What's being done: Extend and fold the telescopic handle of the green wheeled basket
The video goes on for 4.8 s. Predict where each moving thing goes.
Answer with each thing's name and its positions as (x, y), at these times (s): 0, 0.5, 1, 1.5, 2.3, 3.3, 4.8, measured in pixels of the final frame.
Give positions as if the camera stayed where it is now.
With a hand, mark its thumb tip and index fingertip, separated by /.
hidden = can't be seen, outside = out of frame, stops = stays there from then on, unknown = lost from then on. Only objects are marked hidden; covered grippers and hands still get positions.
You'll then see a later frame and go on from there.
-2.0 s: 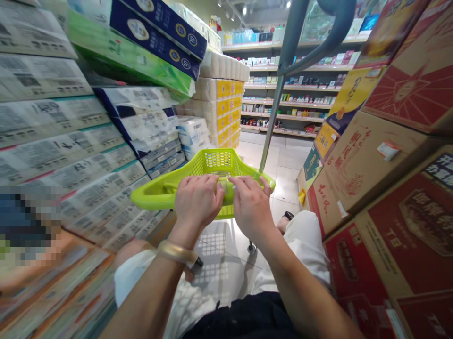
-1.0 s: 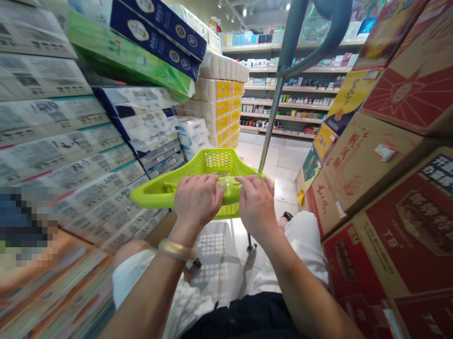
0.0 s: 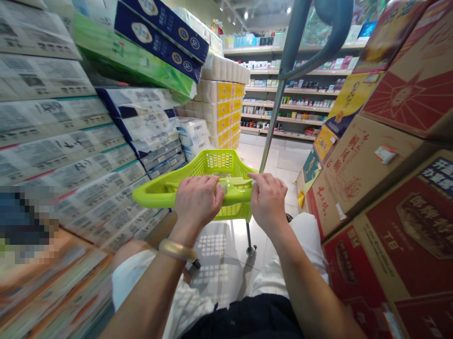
small crumpled white wipe: (253, 183) (261, 179) (260, 182) (259, 185) (250, 195) (265, 189) (260, 189)
left hand: (220, 186)/(218, 181) (219, 187)/(218, 181) (219, 187)/(218, 182) (218, 188)/(217, 183) (211, 187)/(214, 182) (206, 187)/(210, 183) (190, 189)/(202, 183)
right hand: (255, 185)/(247, 176) (264, 183)/(254, 175) (264, 185)/(253, 177) (262, 186)/(250, 181) (253, 196)/(240, 190) (267, 190)/(259, 186) (258, 190)/(255, 178)

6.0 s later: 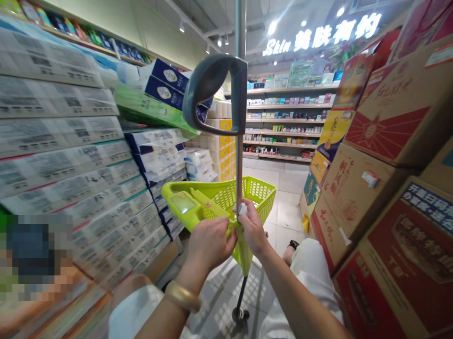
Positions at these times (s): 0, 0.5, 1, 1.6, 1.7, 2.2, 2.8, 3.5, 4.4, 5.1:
small crumpled white wipe: (243, 210) (240, 189) (241, 168) (242, 193) (242, 201) (243, 178) (245, 130) (242, 145) (229, 58) hidden
left hand: (233, 229)/(226, 234) (230, 229)/(223, 234) (230, 229)/(224, 234) (232, 229)/(225, 233) (232, 230)/(226, 232) (231, 230)/(225, 234) (230, 229)/(226, 235) (240, 190)/(243, 190) (239, 178)/(241, 177) (238, 179)/(238, 178)
right hand: (239, 214)/(237, 200) (237, 195)/(236, 178) (242, 174)/(240, 150) (232, 196)/(242, 175) (232, 204)/(240, 184) (231, 178)/(240, 160) (256, 108)/(251, 121) (254, 111)/(245, 127) (227, 35)/(237, 18) (131, 80)/(109, 89)

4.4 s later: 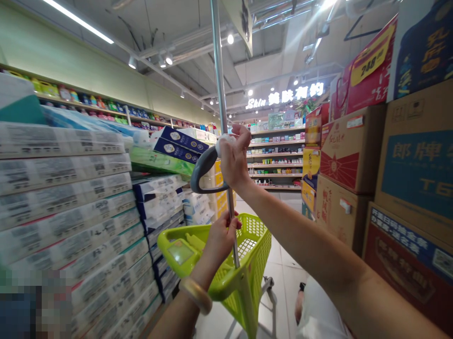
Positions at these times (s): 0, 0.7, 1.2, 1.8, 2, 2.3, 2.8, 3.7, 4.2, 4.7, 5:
small crumpled white wipe: (224, 145) hidden hidden hidden hidden hidden (227, 196) (236, 255) (230, 269) (224, 273) (219, 277)
left hand: (237, 218)/(238, 217) (236, 219)/(236, 219) (236, 220)/(236, 220) (235, 220)/(235, 219) (235, 220)/(235, 225) (234, 220)/(235, 223) (231, 224)/(234, 218) (220, 268)/(225, 255) (214, 273)/(218, 264) (207, 279)/(212, 271) (206, 279)/(209, 274)
right hand: (222, 136)/(227, 127) (173, 173)/(160, 177) (171, 199)/(174, 205) (172, 199)/(166, 204) (189, 198)/(169, 202) (209, 196)/(187, 196) (221, 201)/(228, 176) (233, 256)/(234, 242) (231, 282)/(226, 257) (227, 281)/(218, 267) (224, 286)/(215, 267)

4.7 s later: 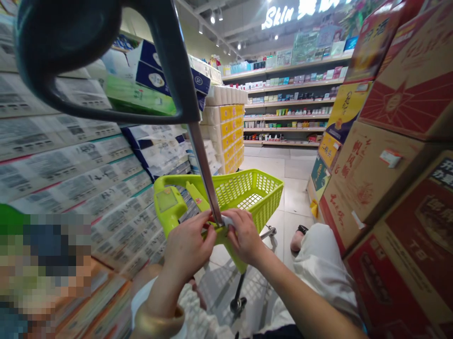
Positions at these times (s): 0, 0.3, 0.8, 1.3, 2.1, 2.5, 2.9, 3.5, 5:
left hand: (210, 226)/(215, 217) (208, 225)/(211, 220) (219, 231)/(214, 227) (220, 232)/(216, 229) (219, 222)/(214, 228) (219, 222)/(214, 229) (217, 224)/(212, 227) (218, 233)/(213, 228) (218, 233)/(213, 229)
right hand: (231, 227)/(222, 215) (228, 231)/(218, 214) (226, 233)/(217, 219) (228, 233)/(218, 217) (214, 237)/(217, 215) (207, 244)/(202, 247) (219, 236)/(213, 229) (231, 225)/(222, 217) (229, 226)/(219, 219)

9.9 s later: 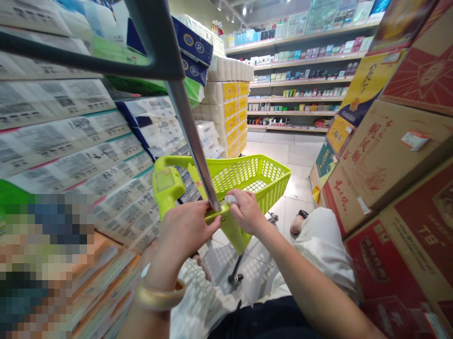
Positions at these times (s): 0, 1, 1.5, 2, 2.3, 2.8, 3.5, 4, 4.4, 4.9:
small crumpled white wipe: (230, 200) (220, 208) (230, 204) (223, 207) (237, 202) (232, 201) (234, 202) stops
left hand: (218, 215)/(212, 212) (213, 219)/(207, 215) (212, 218)/(206, 217) (213, 217)/(207, 213) (213, 212)/(205, 212) (176, 209)/(180, 197) (229, 217)/(235, 190) (231, 218)/(232, 204) (229, 219)/(230, 206) (228, 221)/(229, 206)
right hand: (233, 203)/(225, 200) (222, 214)/(215, 207) (232, 210)/(225, 203) (226, 213)/(218, 204) (238, 206)/(231, 200) (232, 207)/(225, 200) (234, 208)/(228, 201) (236, 209)/(230, 202) stops

